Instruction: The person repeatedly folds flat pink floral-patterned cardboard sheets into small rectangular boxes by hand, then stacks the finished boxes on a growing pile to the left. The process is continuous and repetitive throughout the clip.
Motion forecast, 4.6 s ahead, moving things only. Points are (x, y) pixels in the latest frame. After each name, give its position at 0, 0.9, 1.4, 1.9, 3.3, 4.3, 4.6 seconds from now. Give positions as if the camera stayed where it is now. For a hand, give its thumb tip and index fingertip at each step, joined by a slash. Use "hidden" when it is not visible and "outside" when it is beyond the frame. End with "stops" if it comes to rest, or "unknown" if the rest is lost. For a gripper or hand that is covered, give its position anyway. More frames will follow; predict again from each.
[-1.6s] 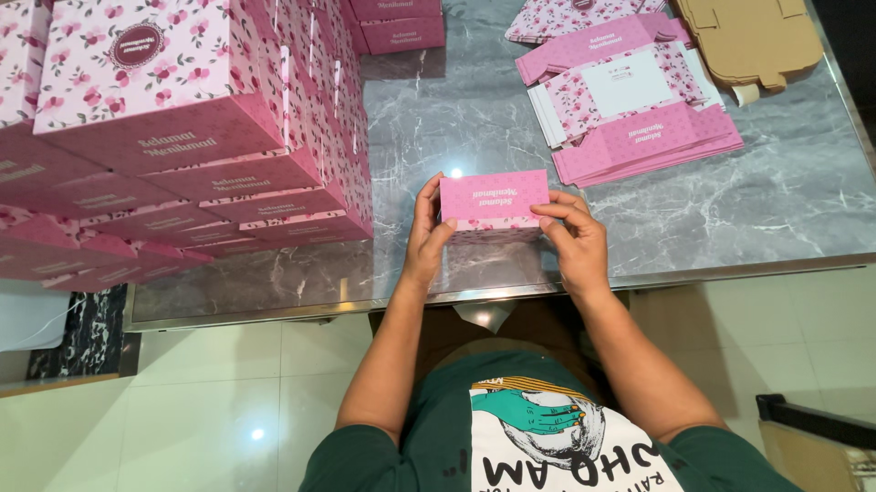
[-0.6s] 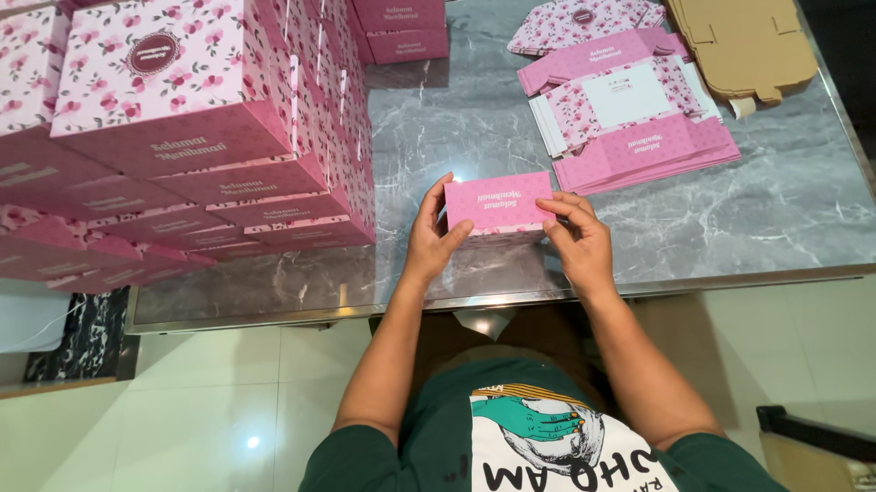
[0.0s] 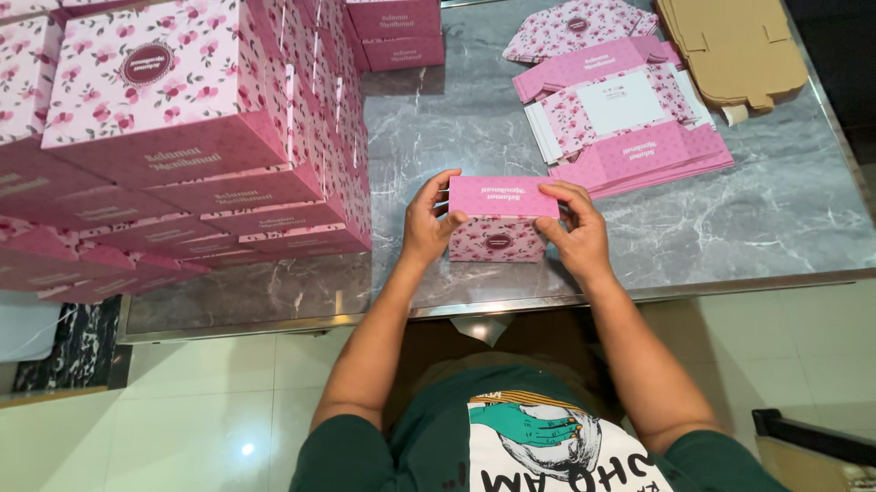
pink floral cardboard box: (501, 216) (472, 7) outside outside stops
pink floral cardboard box: (617, 101) (617, 101) (617, 101) (617, 101) (611, 110) (597, 127) (540, 119)
left hand: (465, 217)/(455, 173) (408, 73)/(401, 64) (401, 49)/(396, 39) (446, 93)/(437, 84) (495, 200)/(496, 179) (551, 205)/(544, 171) (545, 166)/(538, 138)
right hand: (536, 219)/(545, 184) (525, 20)/(520, 18) outside (485, 66)/(484, 47) (580, 174)/(596, 168) (602, 171)/(607, 177) (619, 168)/(619, 170)

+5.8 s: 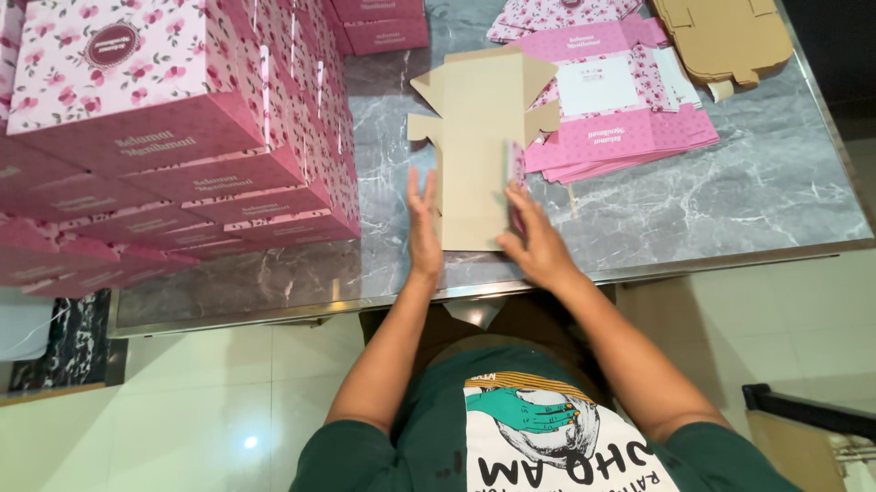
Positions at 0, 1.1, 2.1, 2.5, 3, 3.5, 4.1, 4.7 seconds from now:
pink floral cardboard box: (482, 148) (494, 168) (482, 168) (479, 163) (496, 176) (498, 185) (488, 192) (487, 183)
left hand: (416, 204)/(417, 169) (378, 119)/(392, 104) (426, 138)/(424, 115) (440, 203)/(434, 150) (473, 202)/(468, 197) (492, 207)/(494, 207) (470, 225)/(478, 240) (496, 187)/(512, 191)
right hand: (496, 238)/(507, 197) (610, 59)/(606, 43) (563, 107)/(568, 75) (504, 274)/(497, 259) (510, 267)/(512, 263) (537, 233)/(545, 226) (581, 209)/(608, 176) (552, 242)/(550, 232)

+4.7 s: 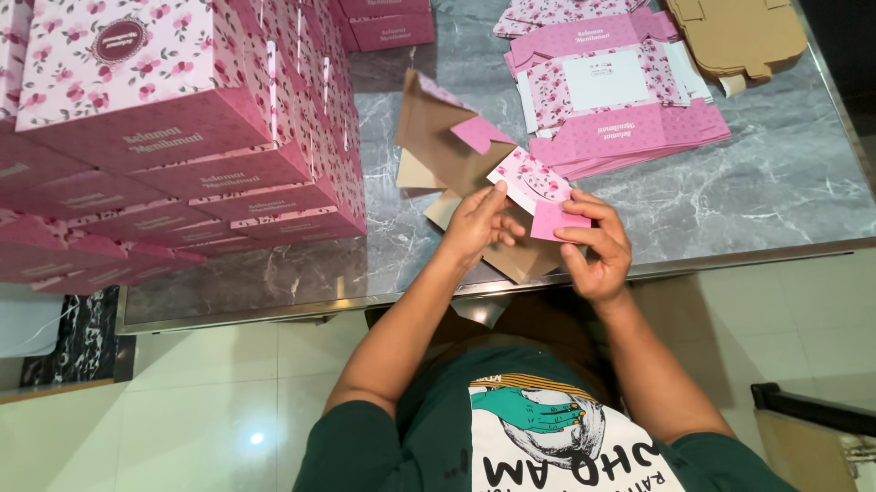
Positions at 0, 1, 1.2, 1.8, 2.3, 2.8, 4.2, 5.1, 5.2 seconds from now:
pink floral cardboard box: (495, 180) (550, 150) (551, 151) (554, 157) (589, 154) (534, 187) (556, 144) (507, 209) (505, 205)
left hand: (504, 185)/(520, 189) (505, 202)/(511, 194) (507, 201)/(506, 185) (534, 218)/(530, 198) (480, 188)/(508, 151) (477, 189)/(499, 178) (475, 246)/(479, 245) (467, 221)/(445, 173) (467, 216)/(436, 177)
right hand: (561, 241)/(560, 230) (588, 184)/(610, 153) (584, 181)/(591, 174) (552, 207)/(560, 201) (548, 210)/(567, 176) (542, 221)/(549, 184) (544, 215)/(546, 181) (621, 190)/(592, 164) (605, 198)/(585, 168)

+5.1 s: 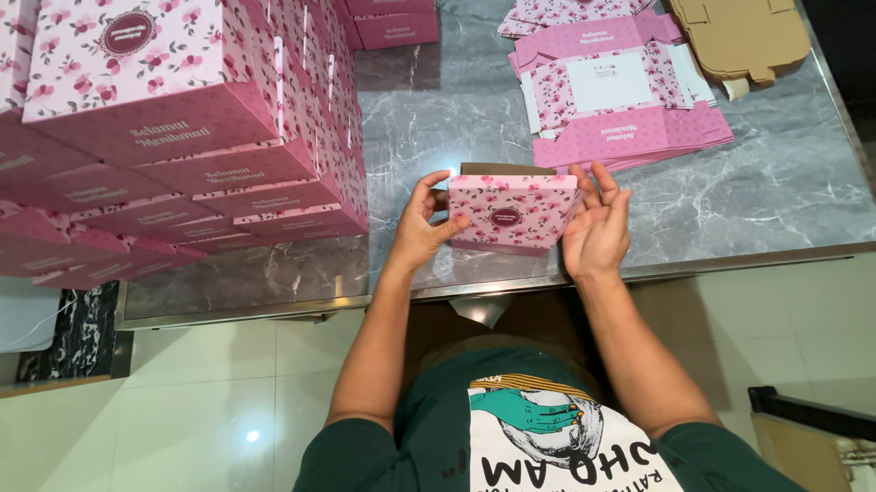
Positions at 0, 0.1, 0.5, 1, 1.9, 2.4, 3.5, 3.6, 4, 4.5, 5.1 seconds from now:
pink floral cardboard box: (509, 209) (508, 205) (499, 201) (502, 201) (490, 205) (487, 191) (498, 191) (497, 191) (490, 198) (499, 91) outside
left hand: (469, 220)/(448, 172) (469, 216)/(439, 176) (455, 202)/(458, 201) (454, 202)/(456, 217) (465, 241)/(434, 167) (457, 232)/(434, 159) (466, 206)/(444, 156) (461, 204)/(442, 155) (431, 184)/(439, 153) (423, 109)/(412, 82) outside
right hand: (623, 192)/(594, 166) (607, 200)/(588, 170) (536, 209)/(555, 173) (539, 206)/(560, 168) (539, 246)/(557, 228) (534, 229)/(556, 194) (543, 204)/(545, 186) (540, 205)/(543, 189) (527, 213)/(547, 161) (543, 120)/(545, 105) outside

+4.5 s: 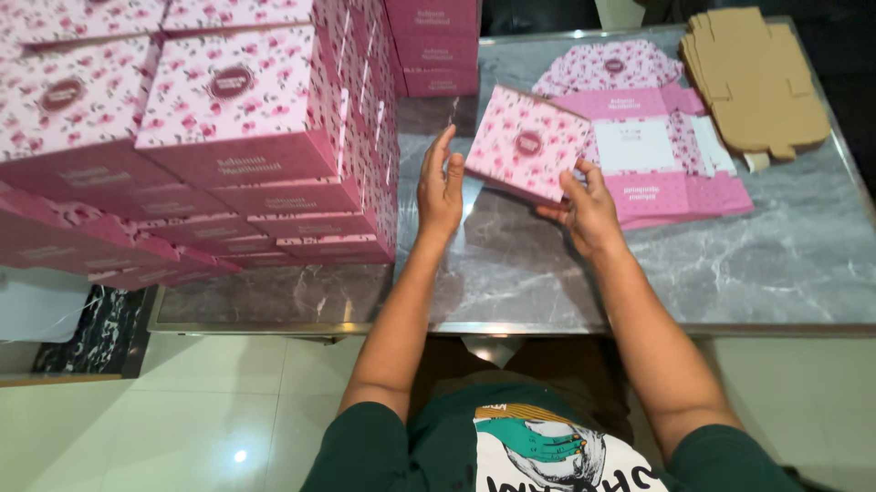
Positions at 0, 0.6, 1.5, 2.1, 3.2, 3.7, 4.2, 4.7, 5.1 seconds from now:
pink floral cardboard box: (527, 145) outside outside outside outside hidden hidden hidden hidden
pink floral cardboard box sheet: (631, 142) (631, 142) (631, 142) (628, 147) (633, 116) (523, 170) (525, 169) (518, 175) (517, 198)
left hand: (457, 157)/(448, 131) (438, 41)/(426, 26) (543, 156)/(542, 145) (546, 192)/(549, 173) (498, 181)/(497, 171) (446, 185)/(456, 174) (501, 203)/(498, 172) (543, 252)/(533, 206) (516, 245)/(504, 203)
right hand: (566, 175)/(569, 161) outside (569, 162)/(567, 133) (580, 211)/(574, 187) (763, 135)/(753, 112) (572, 238)/(577, 230) (549, 249)/(594, 188) (556, 230)/(563, 199) (603, 162)/(625, 153)

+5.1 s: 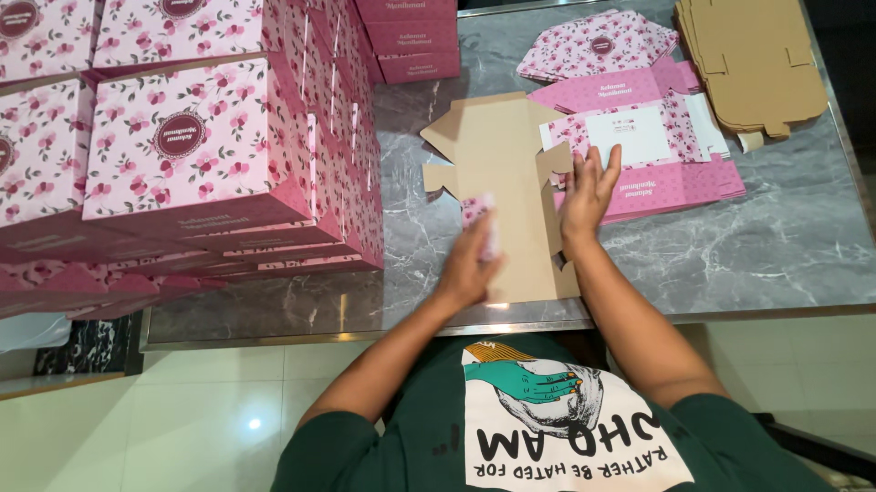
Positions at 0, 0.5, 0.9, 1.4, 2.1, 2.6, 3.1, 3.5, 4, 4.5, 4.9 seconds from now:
pink floral cardboard box sheet: (504, 195) (484, 206) (480, 219) (483, 222) (483, 229) (480, 220) (506, 215) (525, 195) (525, 186) (522, 185) (516, 195)
left hand: (502, 257)/(488, 212) (403, 179)/(399, 157) (418, 175)/(382, 165) (481, 182)/(448, 150) (489, 195)/(457, 155) (435, 239)/(442, 199) (490, 235)/(483, 223) (486, 199)/(477, 196) (522, 200)/(513, 171) (534, 211)/(532, 173) (521, 234)/(524, 228)
right hand: (592, 162)/(616, 149) (494, 168)/(493, 145) (510, 176)/(547, 144) (481, 161)/(482, 144) (484, 142)/(472, 127) (571, 231)/(562, 217) (612, 275)/(618, 268) (559, 289)/(573, 271) (588, 234)/(596, 217) (569, 233)/(571, 218) (621, 198)/(656, 166)

